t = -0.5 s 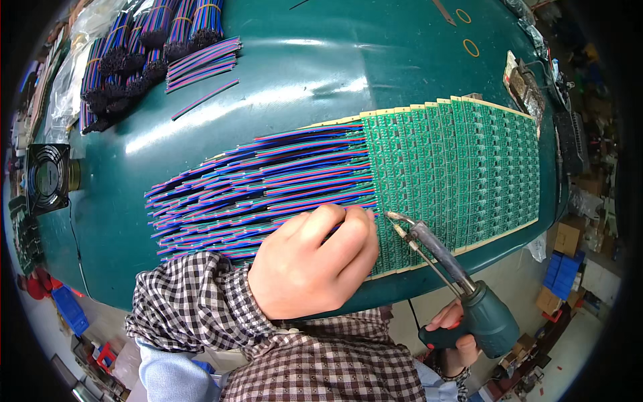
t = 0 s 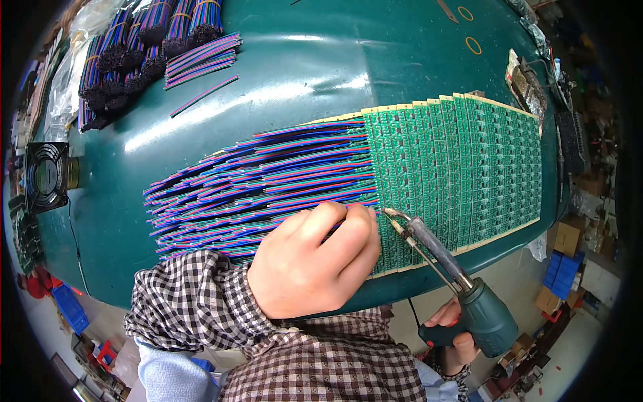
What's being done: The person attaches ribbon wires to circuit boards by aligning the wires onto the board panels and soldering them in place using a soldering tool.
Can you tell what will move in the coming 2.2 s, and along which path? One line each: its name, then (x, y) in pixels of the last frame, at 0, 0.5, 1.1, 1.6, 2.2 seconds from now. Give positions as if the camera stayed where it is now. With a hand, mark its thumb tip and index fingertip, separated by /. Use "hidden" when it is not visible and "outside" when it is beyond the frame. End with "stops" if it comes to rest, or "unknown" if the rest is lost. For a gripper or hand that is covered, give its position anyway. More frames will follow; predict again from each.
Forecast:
right hand: (462, 336)/(445, 312) (464, 339)/(444, 316) (466, 339)/(445, 319) (462, 339)/(443, 316) (470, 340)/(459, 301)

